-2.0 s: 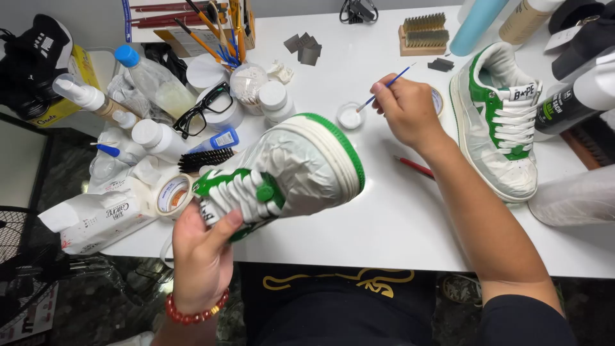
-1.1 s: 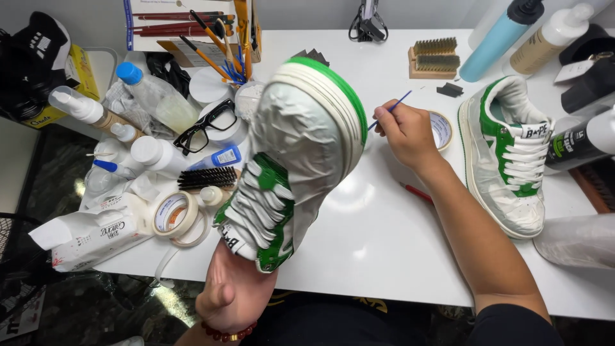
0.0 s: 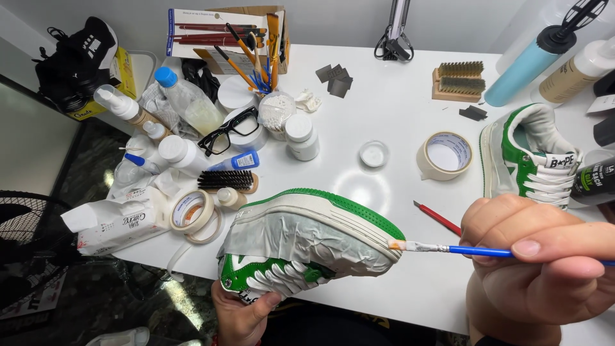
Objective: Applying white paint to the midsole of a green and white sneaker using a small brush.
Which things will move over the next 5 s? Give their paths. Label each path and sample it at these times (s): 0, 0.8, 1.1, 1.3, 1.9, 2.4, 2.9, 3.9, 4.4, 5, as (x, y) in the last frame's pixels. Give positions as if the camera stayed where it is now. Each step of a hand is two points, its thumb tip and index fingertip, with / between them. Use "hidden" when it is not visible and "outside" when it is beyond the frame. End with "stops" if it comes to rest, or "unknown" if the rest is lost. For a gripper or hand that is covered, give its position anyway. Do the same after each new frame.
green and white sneaker with masking tape: (303, 242) (299, 241) (300, 244) (299, 244) (303, 248) (303, 255) stops
small blue-handled paintbrush: (504, 254) (500, 262) (500, 262) (490, 260) (496, 262) (519, 288) (509, 279) (493, 273) (502, 278) (487, 272)
left hand: (275, 294)/(267, 266) (271, 295)/(262, 270) (272, 295)/(263, 269) (273, 297)/(264, 272) (277, 298)/(272, 277) (276, 305)/(270, 277) (275, 307)/(268, 277) (279, 306)/(269, 276) (283, 306)/(274, 283) (283, 306)/(273, 284)
right hand: (602, 277)/(537, 240) (585, 280)/(526, 252) (563, 264)/(516, 247) (566, 284)/(513, 248) (590, 302)/(521, 254) (593, 312)/(529, 279) (603, 316)/(532, 268) (550, 313)/(499, 263) (586, 320)/(515, 272) (551, 310)/(489, 265)

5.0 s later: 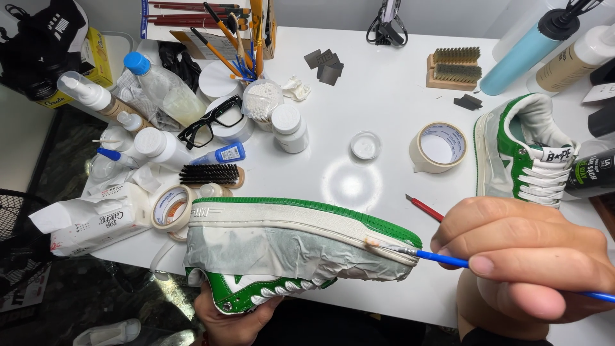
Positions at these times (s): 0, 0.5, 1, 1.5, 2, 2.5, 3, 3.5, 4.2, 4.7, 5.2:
green and white sneaker with masking tape: (293, 251) (292, 252) (291, 250) (290, 249) (288, 247) (285, 242) (282, 241) (280, 237) stops
small blue-handled paintbrush: (490, 270) (489, 271) (490, 261) (514, 267) (497, 270) (501, 273) (500, 275) (510, 276) (515, 270) (526, 265) (516, 274)
left hand: (275, 299)/(264, 278) (277, 299)/(268, 279) (274, 297)/(266, 277) (270, 296)/(263, 277) (269, 294)/(256, 269) (265, 292)/(253, 267) (263, 291)/(250, 264) (257, 291)/(246, 264) (258, 286)/(241, 257) (259, 287)/(246, 259) (254, 288)/(241, 262)
right hand: (561, 314)/(491, 261) (562, 323)/(487, 269) (582, 298)/(486, 247) (590, 292)/(513, 255) (568, 310)/(496, 260) (588, 319)/(505, 266) (561, 313)/(493, 265) (580, 313)/(511, 266) (558, 302)/(501, 256) (553, 293)/(489, 251) (578, 315)/(505, 259)

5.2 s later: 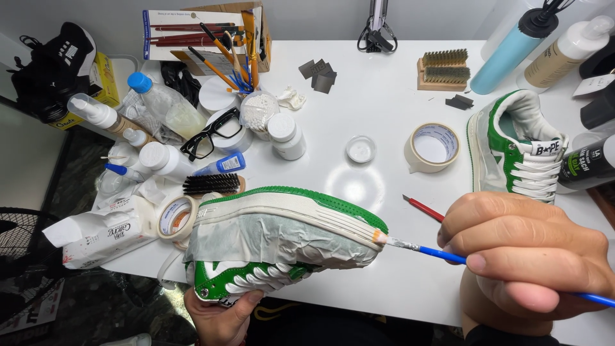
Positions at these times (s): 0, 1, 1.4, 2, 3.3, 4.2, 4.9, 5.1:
green and white sneaker with masking tape: (282, 241) (275, 230) (283, 243) (289, 252) (287, 252) (281, 228) (280, 221) (278, 221)
small blue-handled paintbrush: (496, 269) (492, 278) (504, 260) (501, 252) (477, 258) (475, 252) (457, 250) (460, 252)
left hand: (256, 295)/(242, 269) (245, 283)/(239, 262) (260, 294)/(249, 271) (269, 300)/(259, 277) (269, 296)/(262, 277) (249, 281)/(243, 264) (240, 276)/(232, 256) (237, 275)/(234, 255)
right hand: (552, 306)/(488, 255) (511, 313)/(460, 264) (519, 280)/(466, 242) (513, 256)/(457, 234) (490, 276)/(441, 237) (557, 303)/(484, 245) (528, 301)/(470, 246) (519, 288)/(464, 243)

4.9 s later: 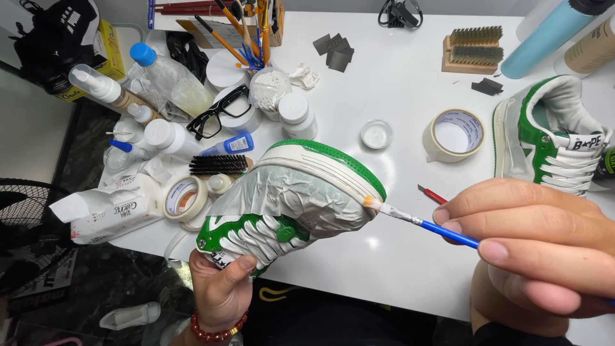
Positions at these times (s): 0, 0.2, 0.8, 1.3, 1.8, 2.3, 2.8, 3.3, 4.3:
green and white sneaker with masking tape: (290, 205) (288, 204) (286, 201) (281, 198) (307, 207) (301, 203) (300, 202) (298, 200) (295, 197)
small blue-handled paintbrush: (490, 250) (493, 252) (488, 251) (484, 252) (506, 201) (514, 227) (507, 244) (501, 259) (442, 259)
left hand: (248, 259)/(240, 238) (246, 257)/(242, 238) (242, 253)/(244, 226) (241, 248)/(244, 223) (257, 253)/(266, 224) (255, 250)/(266, 219) (254, 250)/(265, 222) (252, 247)/(262, 218) (249, 247)/(259, 218)
right hand: (576, 315)/(504, 245) (565, 299)/(496, 241) (553, 303)/(482, 248) (514, 296)/(464, 242) (504, 208)/(449, 205) outside/(521, 219) (584, 290)/(502, 236) (571, 327)/(502, 260) (426, 274)/(416, 231)

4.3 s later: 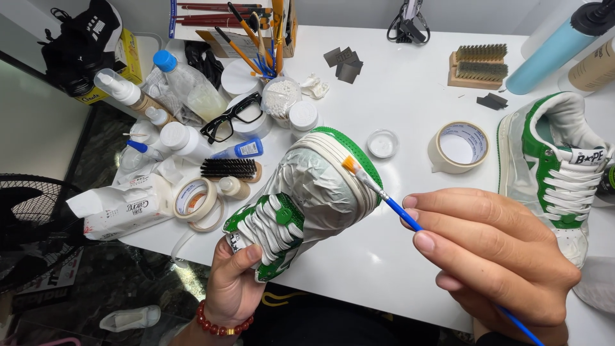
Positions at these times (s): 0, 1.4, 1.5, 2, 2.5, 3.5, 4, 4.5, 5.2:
green and white sneaker with masking tape: (303, 200) (301, 201) (302, 202) (302, 201) (297, 199) (293, 195) (292, 194) (288, 202) (288, 214)
small blue-handled paintbrush: (445, 255) (470, 278) (467, 272) (462, 269) (460, 278) (437, 267) (446, 261) (492, 199) (452, 220)
left hand: (257, 247)/(268, 219) (255, 252)/(262, 228) (256, 251)/(262, 229) (255, 251)/(261, 230) (254, 250)/(258, 229) (253, 252)/(257, 228) (252, 252)/(257, 232) (263, 279)/(260, 255) (290, 285)/(283, 274)
right hand: (429, 268)/(421, 228) (502, 330)/(470, 283) (513, 332)/(477, 277) (511, 320)/(475, 267) (478, 303)/(450, 258) (443, 290)/(424, 255) (450, 280)/(431, 245) (560, 228)/(520, 200) (487, 234)/(476, 209)

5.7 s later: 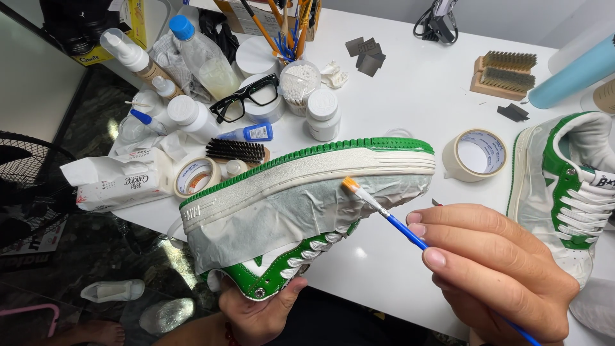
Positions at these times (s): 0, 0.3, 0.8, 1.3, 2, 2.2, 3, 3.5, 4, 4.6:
green and white sneaker with masking tape: (298, 213) (295, 211) (292, 205) (286, 196) (280, 186) (282, 181) (289, 178) (293, 169) (296, 166) (286, 167)
small blue-handled paintbrush: (442, 261) (460, 255) (474, 259) (503, 253) (500, 250) (504, 254) (475, 258) (456, 250) (547, 158) (423, 118)
left hand: (299, 282)/(292, 270) (296, 281)/(290, 269) (294, 277)/(287, 264) (282, 271)/(272, 254) (270, 270)/(254, 248) (267, 269)/(246, 238) (260, 266)/(250, 234) (255, 255)/(262, 245) (237, 224)/(254, 195) (232, 229)/(247, 198)
right hand: (426, 251)/(436, 238) (453, 245)/(461, 236) (485, 256)/(492, 244) (491, 233)/(499, 223) (475, 218)/(482, 210) (483, 227)/(493, 217) (446, 222)/(449, 212) (433, 217)/(432, 206) (523, 137)/(510, 134) (417, 119)/(418, 121)

